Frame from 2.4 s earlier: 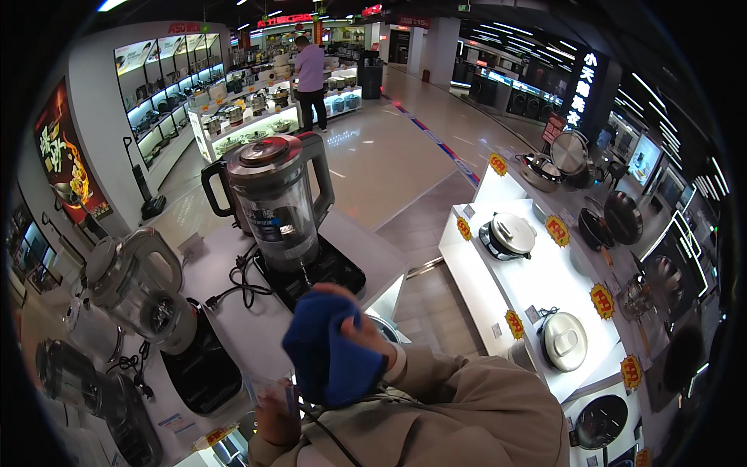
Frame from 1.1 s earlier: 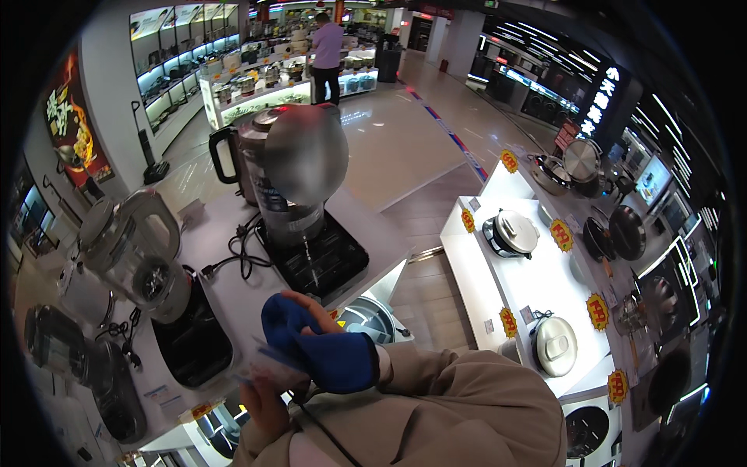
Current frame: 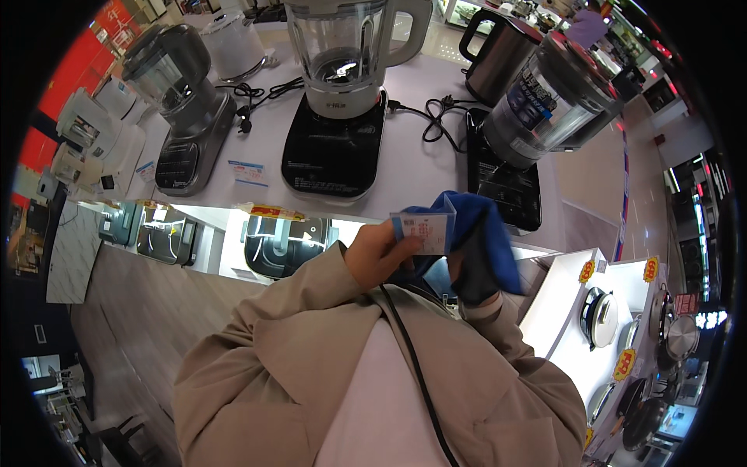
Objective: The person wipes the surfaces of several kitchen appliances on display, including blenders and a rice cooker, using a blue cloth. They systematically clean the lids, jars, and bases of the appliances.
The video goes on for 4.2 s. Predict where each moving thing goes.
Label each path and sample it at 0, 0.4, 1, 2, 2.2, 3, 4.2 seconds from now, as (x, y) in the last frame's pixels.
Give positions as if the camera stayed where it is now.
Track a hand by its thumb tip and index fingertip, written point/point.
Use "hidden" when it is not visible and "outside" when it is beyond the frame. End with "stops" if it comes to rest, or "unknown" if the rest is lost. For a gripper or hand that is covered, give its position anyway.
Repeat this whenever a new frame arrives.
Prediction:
blue and gray cleaning cloth: (481, 239) (421, 262) (436, 206) (420, 140) (417, 110) (455, 108) (437, 179)
clear acrylic price tag holder: (423, 231) (398, 231) (316, 206) (276, 232) (291, 242) (294, 256) (357, 205)
left hand: (415, 240)/(418, 236) (404, 225)/(422, 219) (281, 207)/(295, 184) (242, 236)/(253, 217) (257, 241)/(270, 223) (258, 258)/(271, 239) (328, 206)/(337, 184)
right hand: (455, 229)/(449, 208) (411, 273)/(420, 238) (436, 211)/(431, 179) (393, 154)/(389, 128) (393, 121)/(393, 102) (421, 107)/(432, 93) (425, 210)/(405, 185)

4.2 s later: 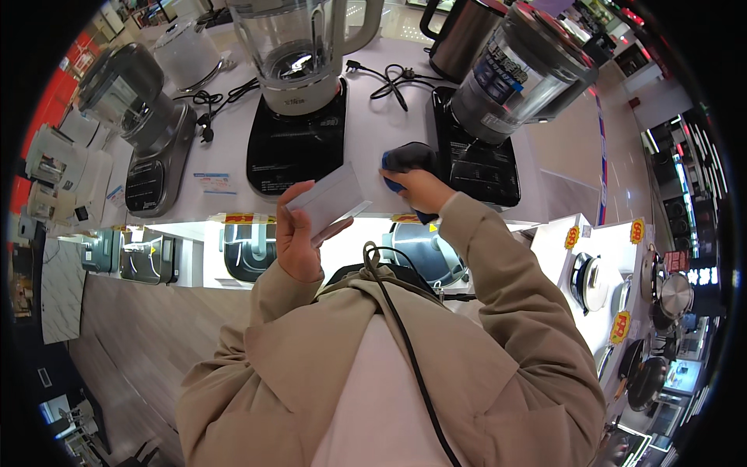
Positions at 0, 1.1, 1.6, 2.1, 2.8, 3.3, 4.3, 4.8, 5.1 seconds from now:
blue and gray cleaning cloth: (411, 163) (416, 188) (475, 219) (460, 219) (527, 193) (532, 194) (514, 128) (505, 160) (491, 94)
clear acrylic price tag holder: (328, 203) (380, 174) (384, 185) (392, 182) stops
left hand: (298, 208)/(305, 183) (384, 203)/(389, 163) (387, 192)/(373, 181) (399, 189)/(380, 168) (413, 262)/(412, 232) (403, 285)/(409, 268) (514, 241)/(517, 208) (530, 237)/(505, 218) (512, 222)/(489, 231)
right hand: (401, 196)/(378, 174) (417, 225)/(397, 203) (482, 244)/(472, 227) (467, 243)/(456, 231) (511, 202)/(514, 181) (517, 209)/(515, 189) (500, 144)/(493, 128) (518, 187)/(505, 179) (489, 117)/(477, 105)

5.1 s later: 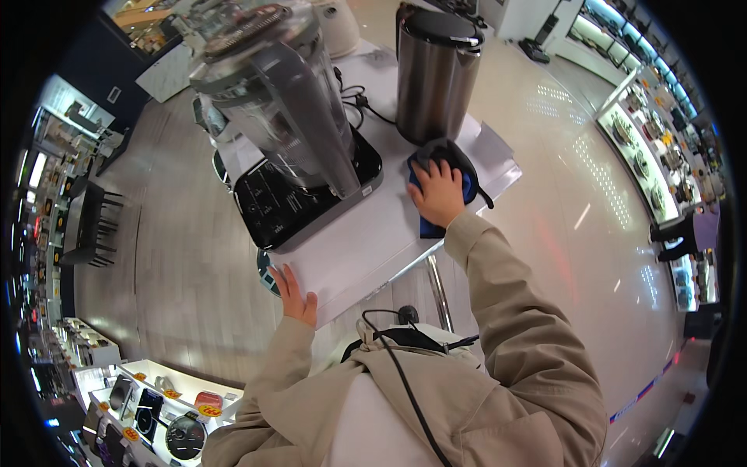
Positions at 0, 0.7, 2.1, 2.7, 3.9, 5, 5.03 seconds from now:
blue and gray cleaning cloth: (444, 173) (386, 138) (377, 118) (398, 213) (426, 188) (352, 143) (351, 143)
left hand: (313, 291)/(283, 267) (302, 294)/(278, 286) (300, 293)/(287, 286) (294, 292)/(289, 281) (296, 284)/(282, 279) (263, 261)/(252, 256) (264, 261)/(254, 258)
right hand: (407, 190)/(408, 169) (386, 157)/(365, 150) (366, 132)/(362, 123) (405, 254)/(384, 237) (428, 160)/(419, 149) (323, 117)/(318, 119) (322, 118)/(319, 121)

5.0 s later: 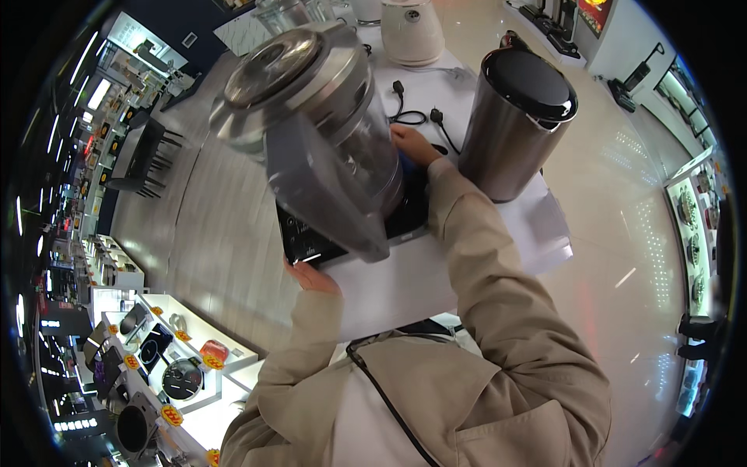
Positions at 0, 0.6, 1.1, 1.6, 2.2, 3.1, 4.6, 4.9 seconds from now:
blue and gray cleaning cloth: (407, 166) (431, 231) (434, 228) (436, 224) (415, 246) (419, 245) hidden hidden
left hand: (292, 265)/(284, 255) (308, 254)/(294, 242) (319, 250)/(299, 239) stops
right hand: (382, 133)/(379, 134) (426, 190)/(424, 174) (428, 144)/(430, 139) (436, 183)/(441, 176) (409, 234)/(428, 199) (413, 229)/(421, 209) (421, 150)/(418, 137) (435, 173)/(432, 156)

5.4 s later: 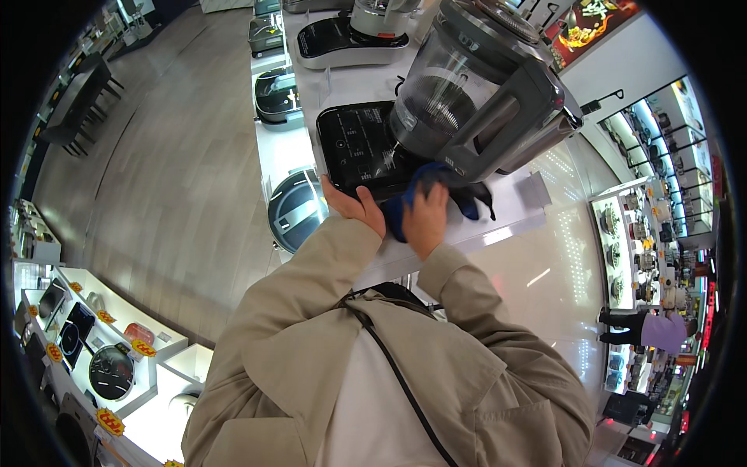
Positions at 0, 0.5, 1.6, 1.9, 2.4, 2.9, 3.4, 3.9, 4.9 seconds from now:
blue and gray cleaning cloth: (438, 195) (443, 193) (422, 204) (448, 195) (457, 196) (448, 206) (475, 239) (389, 186) (369, 151)
left hand: (362, 190)/(324, 177) (356, 189)/(324, 173) (341, 184)/(320, 169) (251, 239)/(276, 222) (131, 261)/(144, 246) (150, 239)/(162, 232) (185, 157)/(198, 158) (276, 125)/(285, 141) (327, 101)/(343, 95)
right hand: (405, 204)/(418, 181) (432, 183)/(459, 158) (380, 184)/(418, 169) (431, 166)/(457, 169) (447, 166)/(471, 176) (445, 176)/(464, 188) (463, 202)/(470, 201) (363, 184)/(393, 172) (322, 155)/(351, 132)

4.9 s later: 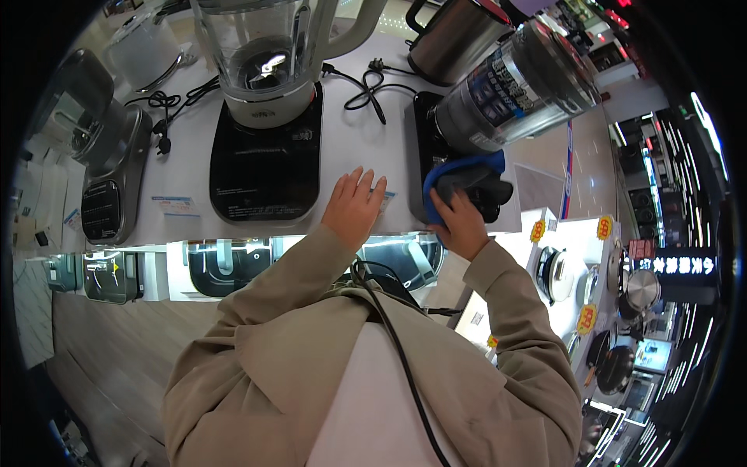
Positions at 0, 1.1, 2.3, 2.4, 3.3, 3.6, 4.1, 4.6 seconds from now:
blue and gray cleaning cloth: (467, 184) (450, 94) (386, 106) (387, 115) (431, 179) (463, 186) (481, 196) (496, 168)
left hand: (373, 202)/(382, 182) (379, 204)/(380, 201) (370, 198)/(377, 191) (368, 196)/(376, 187) (356, 195)/(365, 186) (353, 196)/(361, 185) (345, 187)/(355, 162) (452, 211)/(463, 175)
right hand: (432, 226)/(430, 191) (416, 100)/(418, 99) (398, 149)/(396, 144) (397, 164)/(396, 158) (447, 229)/(448, 206) (467, 222)/(474, 203) (490, 186)/(478, 186) (471, 168)/(475, 150)

